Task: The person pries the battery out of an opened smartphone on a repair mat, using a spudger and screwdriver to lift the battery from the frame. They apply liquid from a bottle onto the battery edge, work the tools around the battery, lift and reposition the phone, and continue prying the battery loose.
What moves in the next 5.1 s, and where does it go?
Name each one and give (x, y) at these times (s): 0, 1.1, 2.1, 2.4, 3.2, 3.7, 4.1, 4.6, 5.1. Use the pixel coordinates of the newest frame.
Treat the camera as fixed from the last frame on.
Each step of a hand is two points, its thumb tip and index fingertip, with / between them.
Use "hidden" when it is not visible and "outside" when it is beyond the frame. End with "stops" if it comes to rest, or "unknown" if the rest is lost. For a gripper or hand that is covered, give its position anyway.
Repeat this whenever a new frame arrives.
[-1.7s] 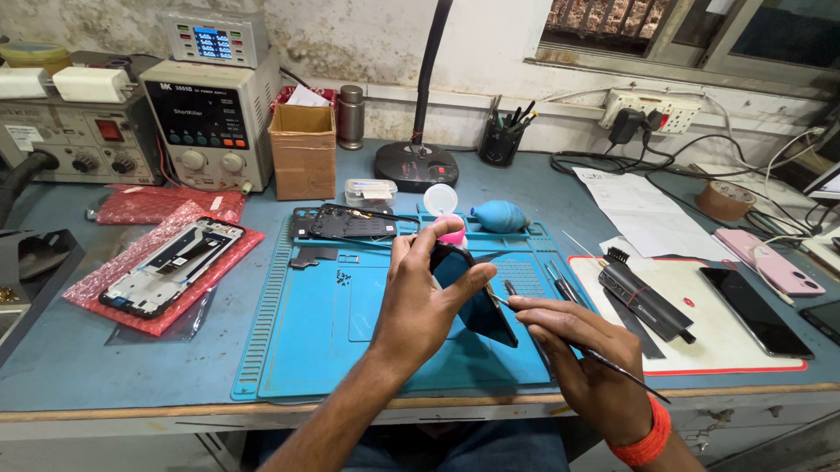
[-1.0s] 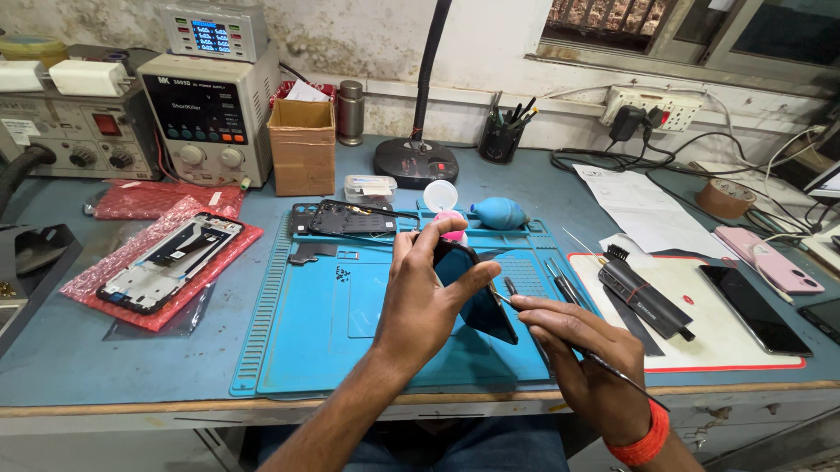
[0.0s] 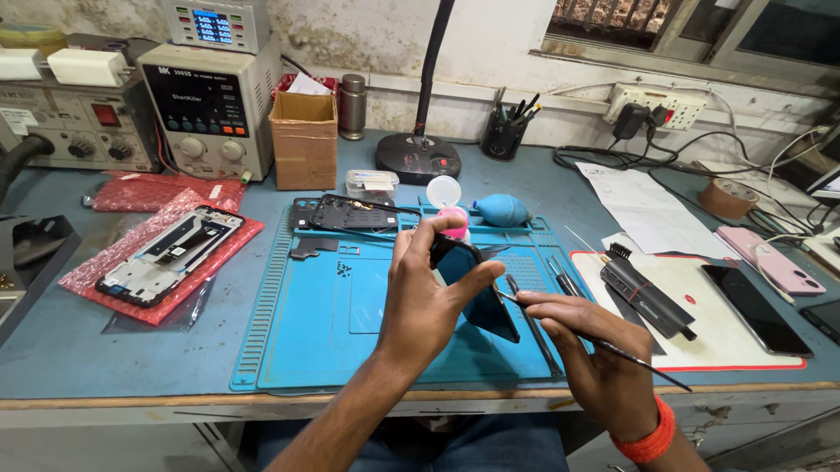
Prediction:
opened smartphone with yellow-edged battery: (472, 288) (473, 294) (446, 308) (446, 306) (446, 313) stops
thin metal pry tool with dark handle: (597, 341) (577, 323) (553, 343) (553, 337) (535, 361) (561, 356) (569, 356) (558, 358) (524, 410)
left hand: (504, 269)/(462, 219) (485, 280)/(450, 233) (452, 314)/(395, 227) (450, 314)/(396, 228) (454, 321)/(409, 232) (447, 327)/(408, 226) (448, 330)/(414, 226) (457, 344)/(436, 235) (458, 330)/(418, 239)
right hand: (543, 320)/(534, 307) (549, 316)/(532, 311) (511, 331)/(496, 325) (514, 327)/(495, 322) (507, 352)/(498, 341) (548, 354)/(528, 352) (543, 351)/(523, 352) (549, 356)/(524, 356) (509, 402)/(496, 389)

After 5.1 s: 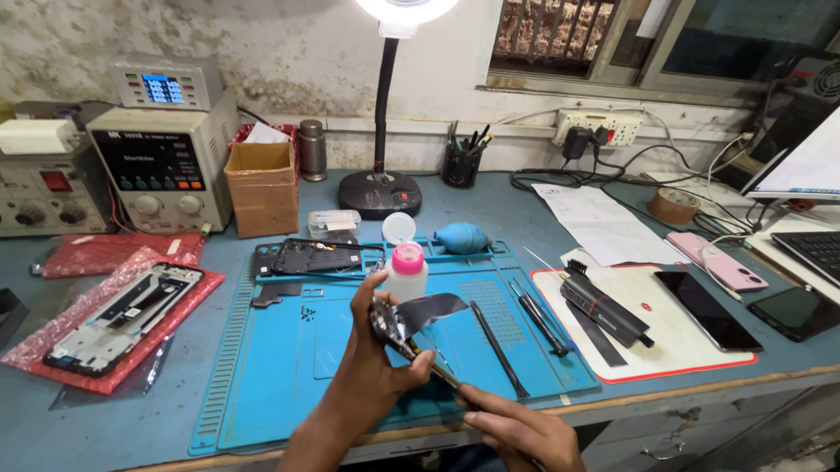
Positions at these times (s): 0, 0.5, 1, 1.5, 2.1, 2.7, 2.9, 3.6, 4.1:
opened smartphone with yellow-edged battery: (413, 350) (389, 366) (378, 361) (380, 361) (379, 362) (379, 363) (377, 364) (381, 363) (379, 375)
thin metal pry tool with dark handle: (505, 435) (502, 429) (471, 378) (482, 417) (474, 375) (474, 430) (473, 423) (471, 376) hidden
left hand: (432, 361)/(383, 274) (409, 364)/(335, 300) (381, 359)/(313, 300) (385, 363)/(317, 304) (383, 361)/(317, 307) (386, 374)/(323, 309) (386, 377)/(323, 312) (383, 366)/(329, 317) (392, 401)/(328, 327)
right hand: (490, 428)/(475, 417) (468, 415)/(454, 401) (465, 378)/(445, 378) (447, 399)/(437, 390) (455, 372)/(439, 374) (445, 410)/(436, 399) (448, 408)/(437, 400) (449, 375)/(437, 372) (440, 451)/(438, 427)

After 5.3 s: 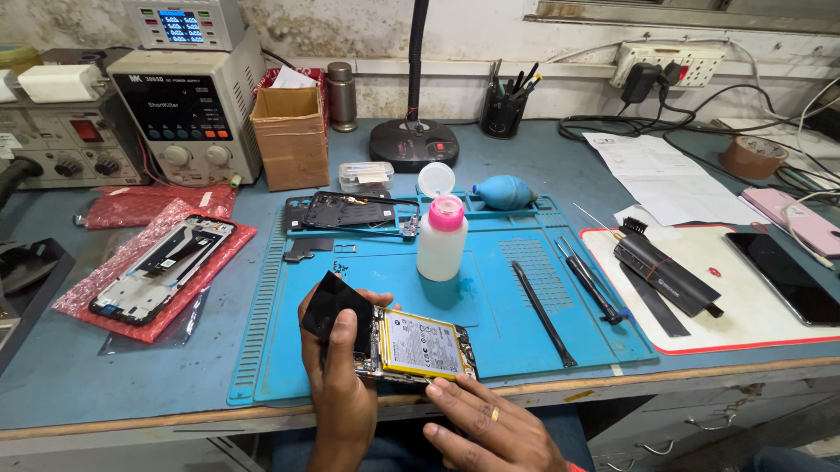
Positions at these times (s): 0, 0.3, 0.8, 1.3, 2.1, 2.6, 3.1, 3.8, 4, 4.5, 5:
opened smartphone with yellow-edged battery: (407, 346) (407, 347) (409, 345) (403, 335) (432, 333) (436, 332) (436, 332) (441, 332) stops
thin metal pry tool with dark handle: hidden (438, 394) (456, 419) (459, 392) stops
slim black brush: (542, 313) (542, 313) (542, 313) (542, 313) (542, 313) (542, 313) (536, 302) (564, 183) (527, 163) (501, 172) (510, 220)
left hand: (343, 314)/(343, 283) (347, 314)/(345, 284) (344, 306)/(345, 283) (352, 318)/(315, 283) (364, 320)/(328, 249) (403, 349)/(415, 321) (407, 373)/(422, 311) (428, 369)/(435, 315) (430, 368)/(430, 318) (428, 369)/(431, 319) (424, 364)/(427, 317)
right hand: (437, 444)/(434, 422) (449, 453)/(444, 432) (461, 419)/(477, 371) (505, 374)/(496, 328) (553, 328)/(552, 309) (552, 327)/(551, 308) (532, 317)/(549, 307) (546, 201)/(540, 196) (515, 168)/(509, 174) (489, 176)/(492, 181) (515, 216)/(514, 225)

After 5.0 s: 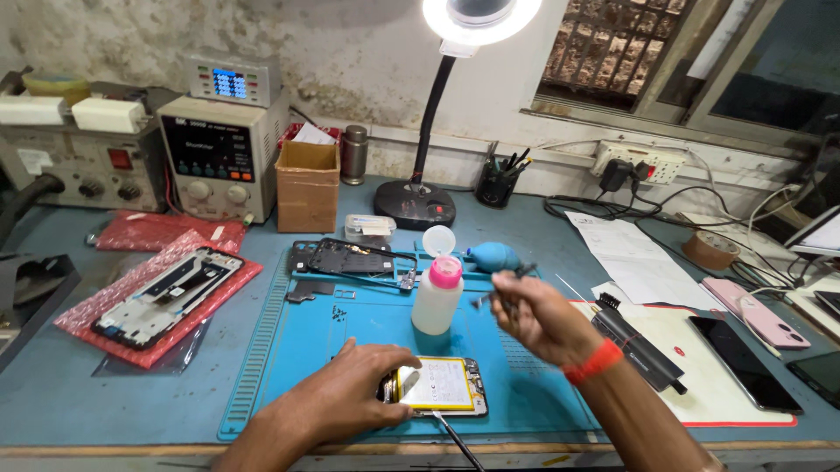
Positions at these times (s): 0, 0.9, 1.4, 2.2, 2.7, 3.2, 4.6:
slim black brush: (505, 285) (506, 343) (500, 382) (509, 229) (499, 242) (506, 291) (492, 321)
left hand: (403, 419)/(409, 370) (402, 420)/(421, 335) (405, 409)/(419, 338) (401, 407)/(407, 345) (400, 407)/(406, 349) (402, 399)/(405, 353) (423, 403)/(401, 348)
right hand: (501, 280)/(500, 288) (494, 352)/(493, 352) (480, 401)/(480, 388) (487, 231)/(488, 234) (484, 241)/(483, 244) (502, 286)/(499, 290) (474, 355)/(476, 347)

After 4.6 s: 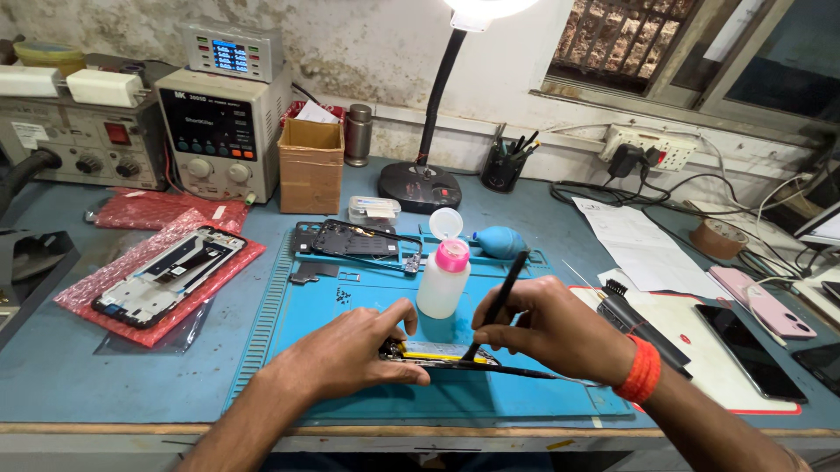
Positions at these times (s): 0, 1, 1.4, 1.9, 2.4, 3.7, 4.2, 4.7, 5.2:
slim black brush: (497, 305) (512, 310) (516, 207) (505, 233) (509, 297) (505, 298) (515, 362) (530, 346) (530, 346)
left hand: (427, 386)/(405, 331) (427, 378)/(403, 333) (425, 382)/(397, 334) (427, 371)/(397, 332) (426, 363)/(395, 335) (425, 368)/(394, 338) (428, 379)/(397, 340) (429, 382)/(421, 341) (429, 387)/(415, 352)
right hand: (479, 340)/(481, 332) (493, 330)/(488, 321) (496, 210)/(497, 211) (497, 227)/(493, 235) (505, 297)/(503, 302) (488, 327)/(477, 314) (512, 365)/(507, 294) (484, 383)/(471, 372) (492, 390)/(480, 371)

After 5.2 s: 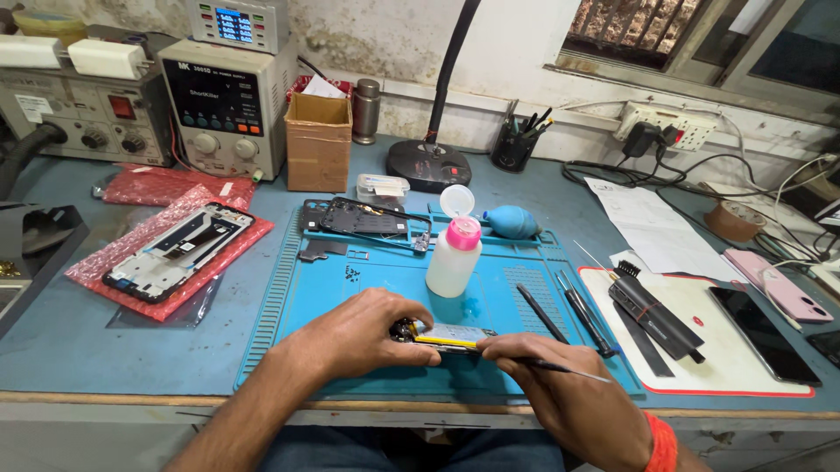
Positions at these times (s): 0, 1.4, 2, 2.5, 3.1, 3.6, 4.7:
thin metal pry tool with dark handle: (541, 363) (524, 411) (528, 419) (533, 415) (539, 413) (536, 413) (546, 358)
left hand: (437, 365)/(423, 332) (441, 357)/(437, 308) (442, 359)/(436, 305) (442, 355)/(436, 301) stops
right hand: (501, 369)/(488, 350) (497, 387)/(488, 365) (494, 380)/(487, 363) (493, 374)/(487, 361) (502, 371)/(489, 360) (494, 367)/(487, 357) (504, 351)/(493, 340)

